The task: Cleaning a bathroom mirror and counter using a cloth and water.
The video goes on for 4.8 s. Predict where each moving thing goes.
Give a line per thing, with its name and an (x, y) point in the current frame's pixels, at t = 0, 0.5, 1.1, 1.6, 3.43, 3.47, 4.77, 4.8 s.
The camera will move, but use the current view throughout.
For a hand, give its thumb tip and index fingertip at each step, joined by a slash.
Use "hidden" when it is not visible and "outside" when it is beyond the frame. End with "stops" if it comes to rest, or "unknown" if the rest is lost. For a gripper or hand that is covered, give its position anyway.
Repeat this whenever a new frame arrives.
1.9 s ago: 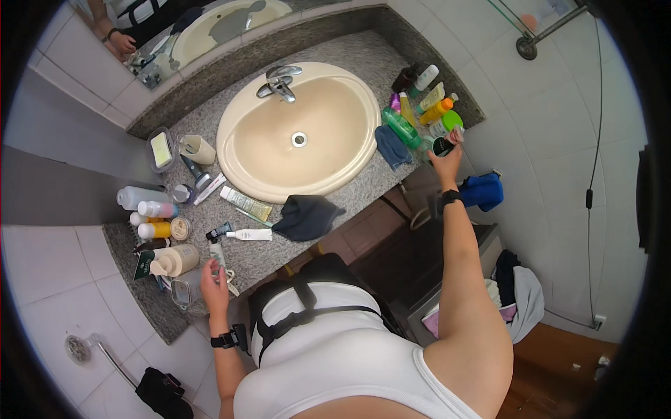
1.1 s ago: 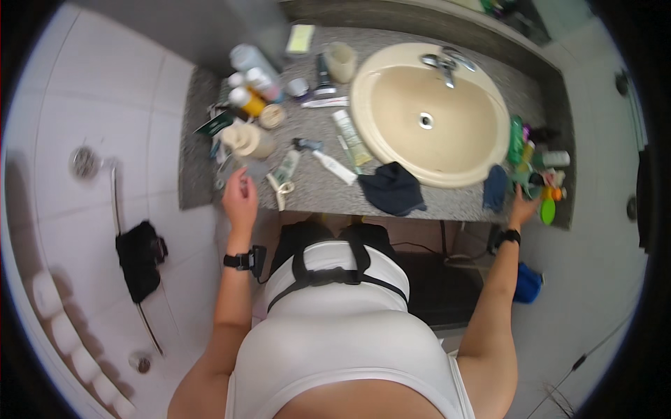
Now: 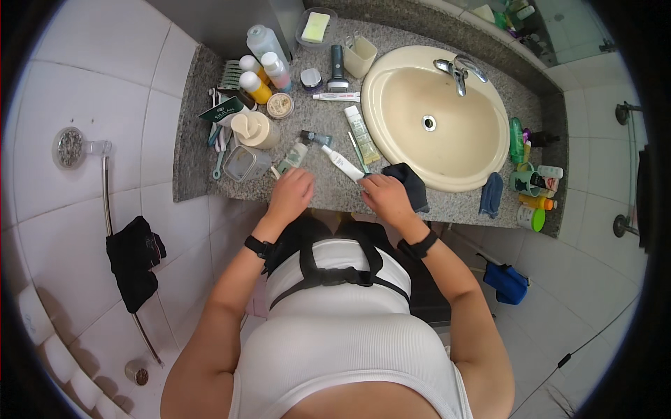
clear rectangular plastic holder: (245, 163) (245, 163) (245, 163) (245, 163) (276, 189) (279, 190) (261, 190) (266, 188)
white and blue toothpaste tube: (344, 164) (337, 167) (348, 163) (348, 163) (364, 196) (358, 195) hidden hidden
thin green toothbrush: (358, 152) (358, 152) (358, 152) (358, 152) (360, 183) (354, 183) hidden hidden
left hand: (310, 185)/(312, 179) (268, 198)/(268, 192) (310, 192)/(312, 187) (287, 198)/(287, 193) (286, 197)/(269, 172) (289, 200)/(273, 174) (277, 200)/(257, 176) (280, 199)/(262, 174)
right hand: (365, 193)/(363, 186) (351, 182)/(353, 174) (366, 176)/(368, 167) (362, 175)/(366, 167) (336, 186)/(330, 188) (324, 187)/(320, 187) (363, 146)/(369, 128) (365, 147)/(371, 131)

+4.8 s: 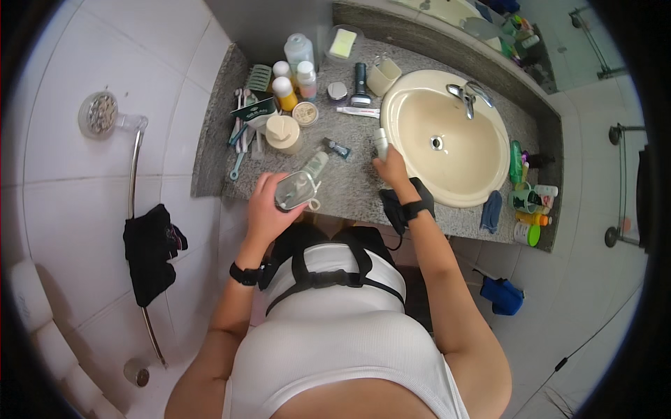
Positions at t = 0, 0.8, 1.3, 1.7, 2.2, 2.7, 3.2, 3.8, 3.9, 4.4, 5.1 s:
clear rectangular plastic holder: (295, 190) (345, 201) (344, 198) (346, 202) (452, 199) (403, 202) (310, 199) (318, 186) (326, 184) (365, 198) (430, 202)
large pale green toothpaste tube: (382, 145) (354, 202) (353, 197) (351, 193) hidden hidden hidden hidden hidden hidden hidden
slim white tube: (359, 111) (359, 111) (359, 111) (359, 111) (359, 111) (359, 111) (356, 111) (382, 136) (397, 154) hidden hidden
left hand: (303, 203)/(288, 177) (347, 208)/(346, 179) (346, 211)/(344, 182) (345, 217)/(344, 185) (302, 185)/(299, 153) (368, 214)/(374, 168) (316, 209)/(301, 181) (319, 201)/(304, 170) (323, 198)/(313, 168) (353, 210)/(356, 179) (364, 192)/(371, 168)
right hand: (377, 162)/(383, 147) (340, 199)/(342, 182) (344, 207)/(347, 186) (347, 222)/(346, 179) (439, 206)/(467, 196) (390, 220)/(408, 183) (351, 123)/(347, 111) (389, 129)/(388, 129) (401, 156)/(399, 152) (362, 220)/(381, 173) (422, 217)/(439, 188)

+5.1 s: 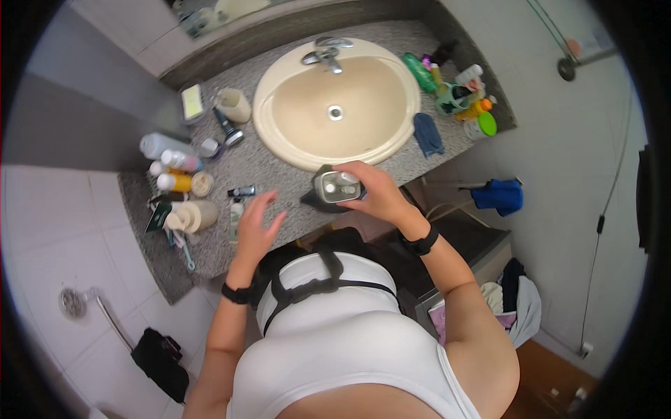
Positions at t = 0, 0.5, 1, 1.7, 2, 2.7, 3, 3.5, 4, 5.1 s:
clear rectangular plastic holder: (339, 186) (288, 196) (284, 193) (282, 192) (280, 196) (339, 169) (449, 136) (470, 122) (467, 130) (467, 130)
pale green tube with black cap: (236, 218) (236, 218) (236, 218) (236, 218) (236, 218) (236, 218) (236, 218) (236, 218) (242, 214) (216, 244)
left hand: (281, 215)/(272, 192) (285, 202)/(279, 185) (278, 195)/(273, 188) (276, 190)/(270, 185) (285, 203)/(271, 182) (271, 215)/(248, 187) (246, 221)/(226, 200) (236, 229)/(222, 219) (250, 223)/(233, 208) (221, 251)/(209, 241)
right hand: (343, 202)/(337, 168) (296, 207)/(275, 177) (277, 192)/(278, 172) (280, 197)/(270, 170) (289, 193)/(279, 176) (337, 185)/(347, 149) (446, 138)/(467, 127) (466, 120)/(487, 111) (355, 188)/(343, 170) (338, 202)/(322, 178)

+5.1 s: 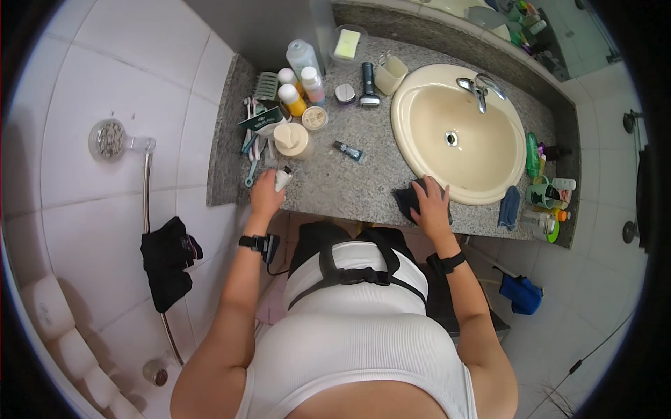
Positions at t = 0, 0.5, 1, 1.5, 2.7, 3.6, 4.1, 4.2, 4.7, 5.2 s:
cream hair claw clip: hidden (355, 203) (459, 262) (421, 252) (419, 220) (425, 229) (494, 249) (526, 268) (617, 282) hidden
pale green tube with black cap: (282, 179) (355, 194) (399, 189) (415, 241) (426, 213) (435, 219) (408, 188) (399, 177) (381, 156) (355, 151)
dark gray cloth: (415, 201) (429, 205) stops
left hand: (281, 188)/(275, 173) (352, 195)/(354, 182) (394, 187)/(396, 180) (406, 245)/(414, 232) (420, 213)/(423, 200) (430, 222)/(428, 208) (405, 194)/(400, 179) (397, 185)/(392, 170) (378, 157)/(372, 143) (349, 151)/(336, 132)
right hand: (413, 212)/(415, 183) (360, 212)/(360, 180) (450, 266)/(461, 265) (416, 262)/(422, 250) (411, 227)/(417, 223) (426, 233)/(425, 237) (495, 262)/(492, 263) (522, 276)/(519, 281) (613, 289)/(604, 296) unknown

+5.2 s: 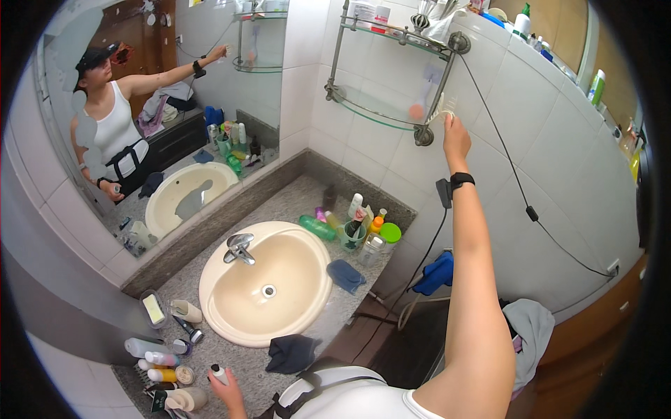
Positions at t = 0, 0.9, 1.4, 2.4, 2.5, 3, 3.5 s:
pale green tube with black cap: (219, 374) (223, 374) (233, 385) outside stops
cream pump bottle: (187, 399) (187, 399) (187, 399) (187, 399) (187, 399) (186, 397) (229, 390)
left hand: (224, 371)/(207, 367) (229, 369)/(214, 368) (247, 381)/(232, 380) outside outside/(187, 416) (204, 395)/(175, 392) (247, 395)/(222, 378)
right hand: (446, 115)/(450, 125) (422, 118)/(453, 114) (427, 181)/(437, 161) (308, 361)/(285, 350) (310, 357)/(291, 348) (307, 358)/(288, 350) (310, 352)/(297, 344)

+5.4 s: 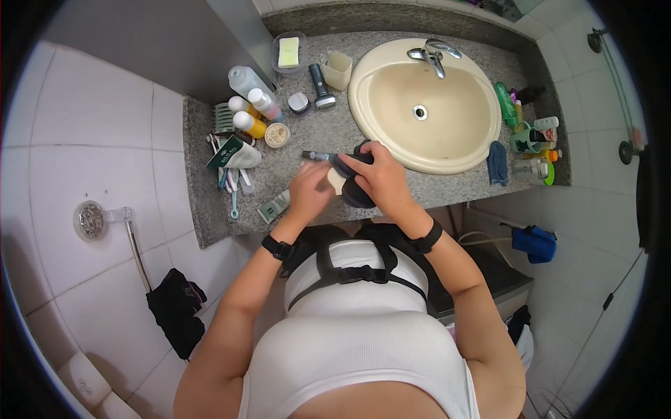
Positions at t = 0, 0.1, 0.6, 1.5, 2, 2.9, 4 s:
dark gray cloth: (358, 182) (362, 190) (353, 190) (353, 189) (360, 195) (365, 194) (364, 200)
cream pump bottle: (335, 180) (338, 182) (339, 170) (332, 179) (328, 176) (338, 176) (346, 170)
left hand: (328, 183)/(335, 163) (329, 184)/(336, 166) (334, 182)/(339, 163) (339, 194)/(336, 157) (335, 193)/(333, 159) (340, 190)/(340, 164) (346, 184)/(341, 156)
right hand: (360, 185)/(341, 162) (366, 189)/(348, 168) (356, 192)/(336, 176) (354, 187)/(345, 168) (354, 204)/(346, 186) (361, 199)/(353, 184) (361, 216)/(350, 205)

